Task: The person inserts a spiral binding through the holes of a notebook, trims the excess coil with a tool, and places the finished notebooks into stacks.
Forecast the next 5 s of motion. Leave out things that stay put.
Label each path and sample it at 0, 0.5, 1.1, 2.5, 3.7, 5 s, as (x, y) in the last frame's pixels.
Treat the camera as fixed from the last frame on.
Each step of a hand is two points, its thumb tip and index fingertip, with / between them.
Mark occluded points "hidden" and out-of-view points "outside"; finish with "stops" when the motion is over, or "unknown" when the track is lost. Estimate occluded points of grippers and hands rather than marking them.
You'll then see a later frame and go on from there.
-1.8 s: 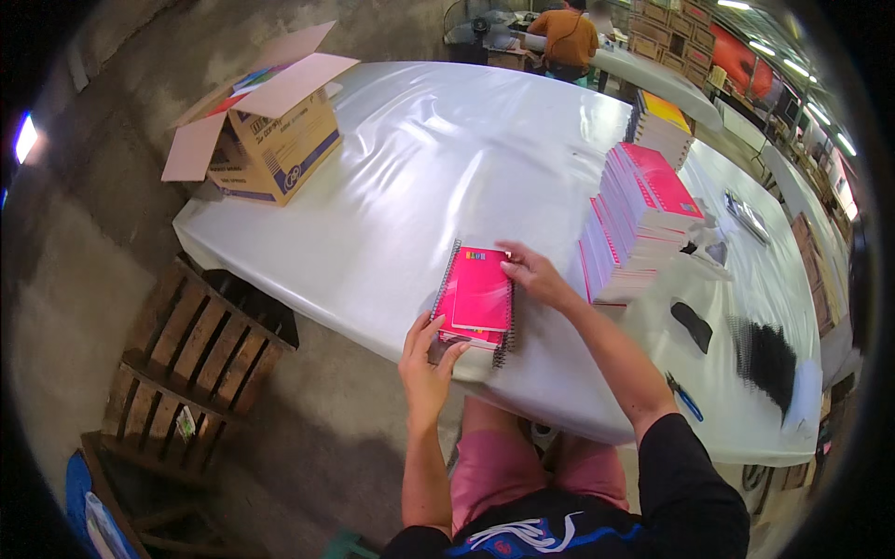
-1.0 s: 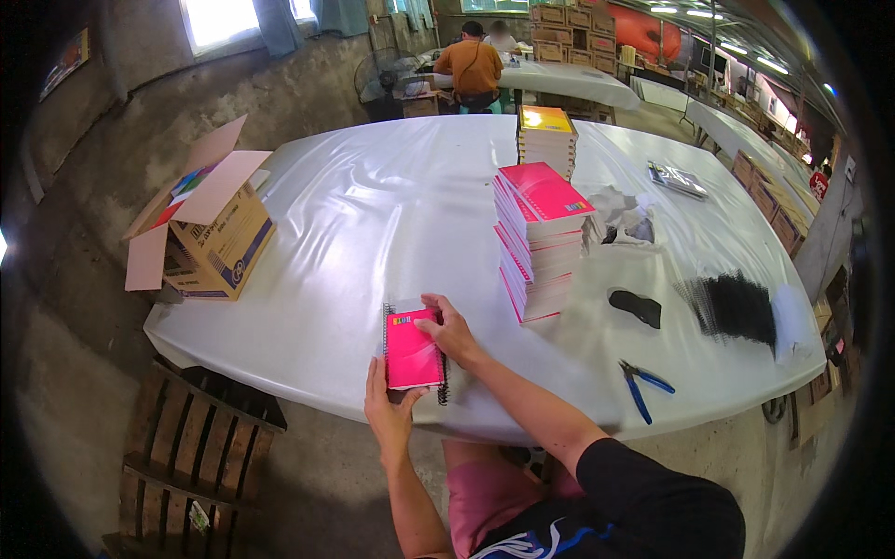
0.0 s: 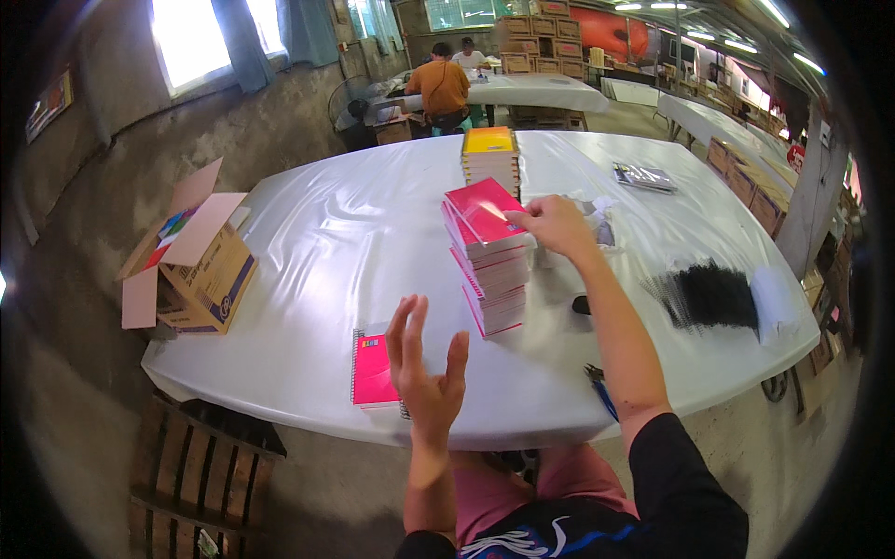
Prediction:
pink notebook: (488, 210) (512, 365) (509, 401) (510, 391) (521, 407) (529, 385)
black spiral coil: hidden hidden (666, 294) (583, 385) (581, 407) (556, 382)
black rubber pad: (580, 305) (580, 305) (580, 305) (580, 305) (561, 385) (543, 353)
left hand: (461, 331)/(418, 300) (494, 369)/(496, 358) (537, 398)/(512, 393) (553, 393)/(521, 385) (545, 408)/(509, 394) (541, 387)/(488, 362)
right hand: (510, 217)/(530, 226) (621, 291)/(631, 264) (677, 298)/(671, 279) (569, 390)/(553, 380) (570, 390)/(557, 388) (540, 364)/(525, 356)

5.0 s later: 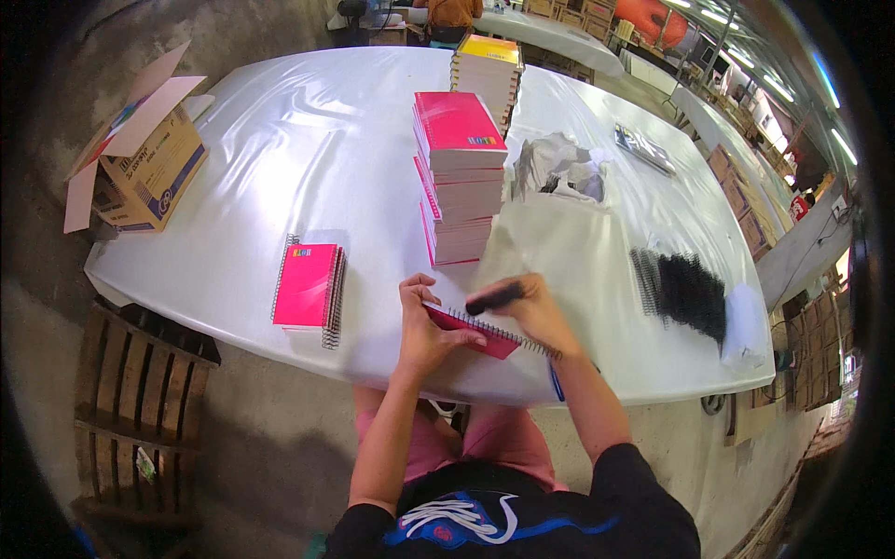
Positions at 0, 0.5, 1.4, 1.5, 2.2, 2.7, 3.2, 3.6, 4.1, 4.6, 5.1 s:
pink notebook: (473, 333) (477, 338) (447, 306) (444, 304) (412, 310) (327, 290) (319, 278) (312, 280) (300, 285) stops
pink notebook: (459, 122) (459, 122) (459, 122) (459, 122) (459, 122) (459, 122) (459, 122) (459, 122) (459, 122) (492, 96) (459, 177)
black spiral coil: (503, 334) (491, 335) (463, 295) (460, 295) (428, 293) (292, 262) (290, 272) (286, 271) (276, 276) stops
black rubber pad: (495, 299) (457, 303) (584, 284) stops
blue-handled cutting pliers: (557, 380) (557, 380) (538, 343) (499, 358) (472, 376) (544, 332) stops
left hand: (485, 336)/(430, 295) (482, 345)/(431, 296) (446, 327)/(427, 306) (440, 329)/(425, 308) (402, 326)/(390, 316) (278, 329)/(269, 312) (289, 302)/(281, 289) (292, 307)/(276, 296) (254, 328)/(229, 325) (378, 263)/(324, 217) (394, 186)/(402, 152)
right hand: (489, 309)/(473, 297) (460, 309)/(448, 297) (527, 370)/(537, 328) (490, 387)/(492, 342) (471, 401)/(462, 355) (349, 281)/(360, 218) (331, 246)/(331, 232) (328, 239)/(326, 236) (441, 117)/(478, 90) (495, 118)/(525, 107) (471, 218)/(512, 194)

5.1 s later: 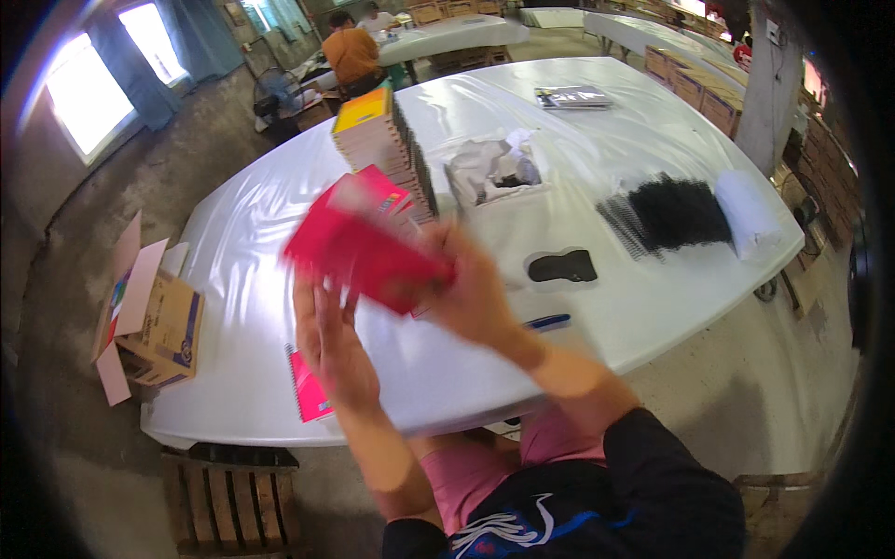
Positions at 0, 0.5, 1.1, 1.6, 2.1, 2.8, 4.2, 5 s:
pink notebook: (366, 257) (429, 393) (438, 386) (437, 381) (441, 378) (445, 385) (442, 388) (456, 376)
black spiral coil: hidden (613, 213) (518, 329) (485, 363) (479, 368) (514, 381) (463, 390) (442, 376)
black rubber pad: (561, 267) (561, 267) (561, 267) (561, 267) (561, 267) (547, 248) (434, 388) (446, 305)
left hand: (315, 296)/(316, 260) (469, 395)/(450, 376) (479, 368)/(445, 378) (481, 366)/(443, 367) (459, 374)/(435, 349) (471, 383)/(439, 374) (461, 382)/(396, 354) (444, 368)/(408, 364)
right hand: (389, 288)/(414, 248) (617, 229)/(617, 209) (523, 322)/(510, 312) (488, 362)/(476, 354) (485, 367)/(474, 353) (568, 272)/(553, 252) (456, 366)/(432, 362) (483, 310)/(465, 296)

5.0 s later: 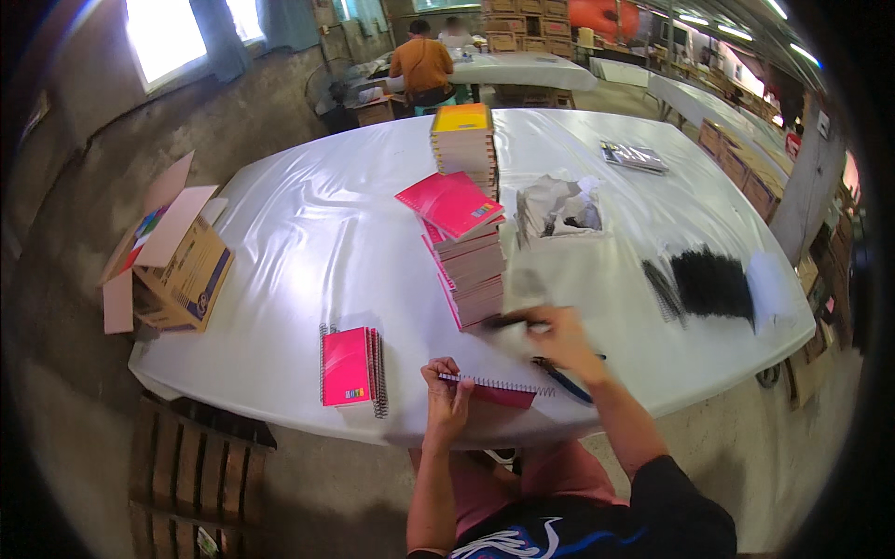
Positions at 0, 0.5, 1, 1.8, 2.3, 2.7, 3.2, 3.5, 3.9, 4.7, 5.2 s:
pink notebook: (492, 393) (452, 382) (448, 372) (416, 426) (356, 360) (362, 363) (354, 359) (346, 362) stops
pink notebook: (449, 203) (449, 203) (449, 203) (449, 203) (449, 203) (449, 203) (449, 203) (449, 203) (452, 199) (470, 403) (477, 399)
black spiral coil: (499, 384) (476, 356) (461, 364) (423, 409) (382, 367) (389, 373) (383, 369) (373, 366) stops
black spiral coil: hidden hidden hidden hidden hidden hidden hidden hidden hidden (655, 278) (653, 247)
black rubber pad: (506, 321) (575, 309) stops
blue-handled cutting pliers: (561, 373) (542, 377) (467, 412) (557, 371) stops
left hand: (482, 382)/(445, 371) (465, 379)/(448, 370) (451, 396)/(439, 384) (397, 418)/(367, 405) (314, 386)/(312, 373) (319, 376)/(326, 362) (316, 377)/(327, 363) (288, 411)/(283, 401) (364, 370)/(333, 351) (471, 405)/(468, 395) (512, 388)/(473, 387)
right hand: (529, 336)/(516, 319) (562, 392)/(561, 360) (488, 432)/(473, 403) (457, 425)/(430, 370) (354, 351)/(370, 309) (365, 302)/(359, 314) (366, 298)/(355, 320) (386, 280)/(392, 245) (472, 204)/(495, 204) (647, 290)/(660, 276) (656, 261)/(647, 237)

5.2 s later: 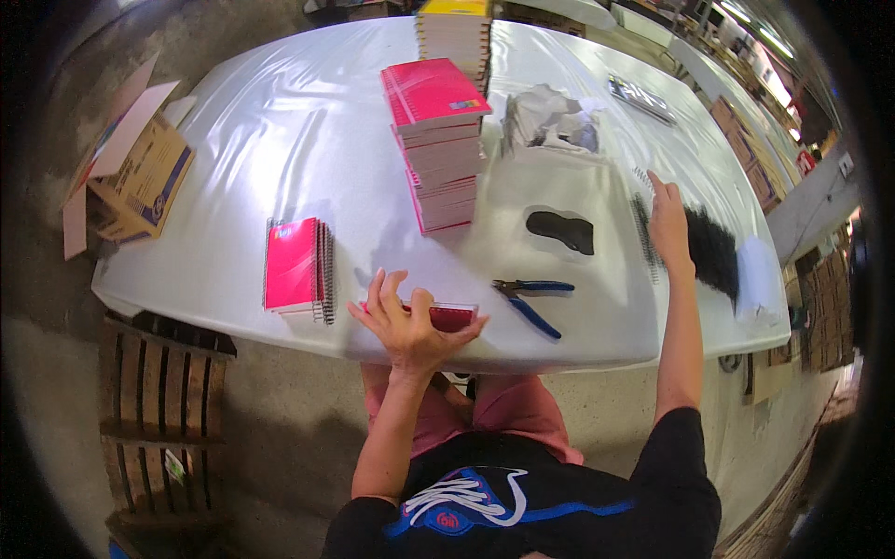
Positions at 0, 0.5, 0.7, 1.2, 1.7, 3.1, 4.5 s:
pink notebook: (432, 316) (428, 323) (428, 323) (434, 323) (438, 320) (455, 335) (453, 329)
black spiral coil: (649, 187) (507, 310) (509, 320) (509, 325) (510, 317) (512, 334) (507, 334)
black rubber pad: (561, 231) (561, 231) (561, 231) (561, 231) (561, 231) (552, 224) (473, 300)
left hand: (472, 307)/(427, 301) (476, 324)/(434, 312) (476, 321)/(437, 310) (485, 326)/(443, 306) (479, 325)/(446, 313) (482, 336)/(441, 324) (474, 336)/(435, 318)
right hand: (649, 203)/(644, 176) (495, 316)/(488, 302) (497, 328)/(486, 315) (495, 323)/(490, 306) (503, 323)/(493, 311) (574, 244)/(564, 218) (481, 312)/(467, 301)

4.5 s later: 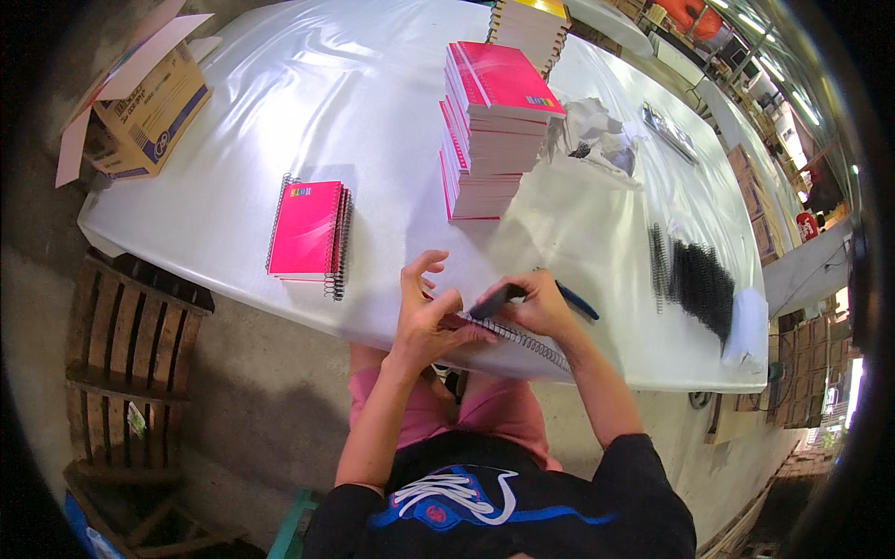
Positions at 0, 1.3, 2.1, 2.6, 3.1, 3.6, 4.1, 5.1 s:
pink notebook: (468, 326) (480, 317) (461, 303) (472, 304) (475, 296) (470, 303) (471, 304) (477, 306)
black spiral coil: (520, 340) (505, 321) (482, 296) (482, 298) (485, 284) (477, 287) (476, 291) (490, 302)
black rubber pad: (495, 300) (461, 284) (492, 258) stops
left hand: (487, 337)/(452, 311) (482, 326)/(427, 274) (478, 303)/(440, 282) (495, 306)/(444, 282) (453, 285)/(456, 274) (451, 293)/(450, 279) (452, 299)/(452, 280) (475, 316)/(471, 286)
right hand: (496, 313)/(485, 299) (464, 291)/(452, 283) (468, 299)/(461, 286) (475, 333)/(476, 255) (478, 298)/(486, 254) (468, 296)/(471, 281) (481, 304)/(475, 288) (499, 301)/(513, 256)

